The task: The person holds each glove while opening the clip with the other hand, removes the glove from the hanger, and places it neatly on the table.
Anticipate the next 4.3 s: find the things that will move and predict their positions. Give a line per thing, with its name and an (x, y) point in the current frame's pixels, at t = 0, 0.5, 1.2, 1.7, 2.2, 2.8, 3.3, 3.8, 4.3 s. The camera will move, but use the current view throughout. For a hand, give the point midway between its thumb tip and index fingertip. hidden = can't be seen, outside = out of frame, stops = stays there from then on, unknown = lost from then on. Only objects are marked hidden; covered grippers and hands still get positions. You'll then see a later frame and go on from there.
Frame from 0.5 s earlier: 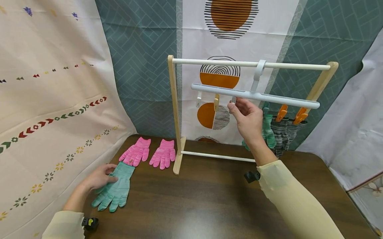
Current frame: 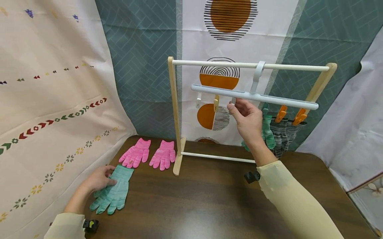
left hand: (113, 176) (112, 174) (118, 166) (131, 158) (147, 148) (169, 143) (191, 139) (211, 134) (229, 126)
right hand: (230, 102) (230, 102) (233, 103) (238, 107) (246, 110) (254, 114) (261, 118) (263, 119) (265, 120)

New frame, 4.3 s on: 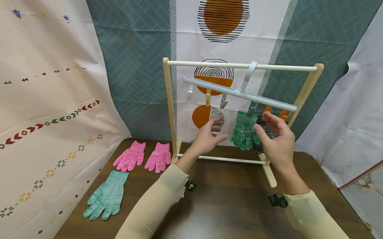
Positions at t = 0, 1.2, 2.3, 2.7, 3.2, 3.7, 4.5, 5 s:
darker green knit glove: (245, 131) (245, 135) (243, 143) (246, 144) (246, 144) (244, 142) (241, 145) (233, 146)
left hand: (224, 127) (240, 126) (243, 135) (244, 136) (244, 136) (242, 135) (239, 138) (231, 136)
right hand: (259, 120) (259, 122) (253, 112) (254, 108) (252, 107) (251, 108) (253, 108) (255, 108)

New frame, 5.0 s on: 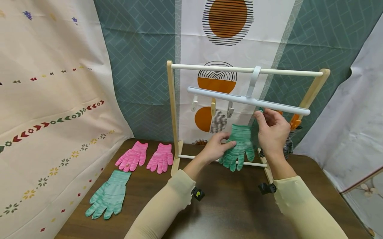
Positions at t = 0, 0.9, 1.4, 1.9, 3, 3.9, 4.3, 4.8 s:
darker green knit glove: (238, 147) (218, 150) (203, 153) (187, 158) (154, 185) (148, 193) stops
left hand: (233, 138) (214, 141) (199, 144) (182, 147) (152, 170) (146, 179) (143, 180) (141, 181)

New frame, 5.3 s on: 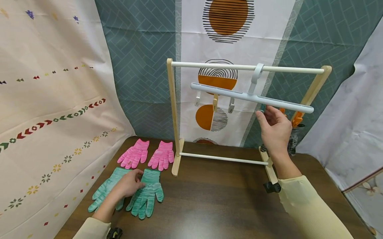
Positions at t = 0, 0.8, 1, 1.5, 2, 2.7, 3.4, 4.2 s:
dark gray striped glove: (296, 143) (296, 143) (296, 143) (296, 143) (296, 143) (296, 143) (296, 143) (268, 137)
left hand: (142, 179) (140, 176) (143, 170) (152, 156) (169, 147) (199, 139) (231, 135) (254, 128)
right hand: (261, 109) (261, 110) (263, 111) (270, 114) (278, 118) (284, 122) (287, 123) (284, 121)

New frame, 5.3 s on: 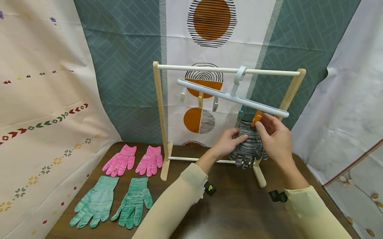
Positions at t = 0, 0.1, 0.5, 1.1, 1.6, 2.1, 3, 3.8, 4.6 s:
dark gray striped glove: (248, 144) (248, 145) (248, 148) (246, 150) (241, 154) (228, 157) (206, 162) (187, 168) (173, 184)
left hand: (247, 135) (247, 135) (247, 139) (246, 142) (239, 146) (227, 150) (205, 154) (185, 158) (169, 170)

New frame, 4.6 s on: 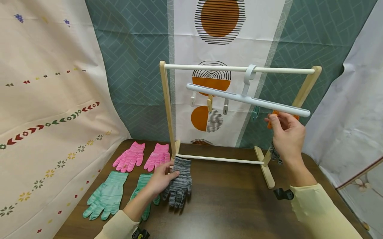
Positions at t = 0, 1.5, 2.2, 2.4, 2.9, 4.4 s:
dark gray striped glove: (179, 182) (175, 195) (175, 197) stops
left hand: (176, 168) (170, 182) (169, 183) (168, 183) (166, 182) (180, 160)
right hand: (270, 112) (270, 113) (272, 113) (273, 114) (276, 118) (301, 124)

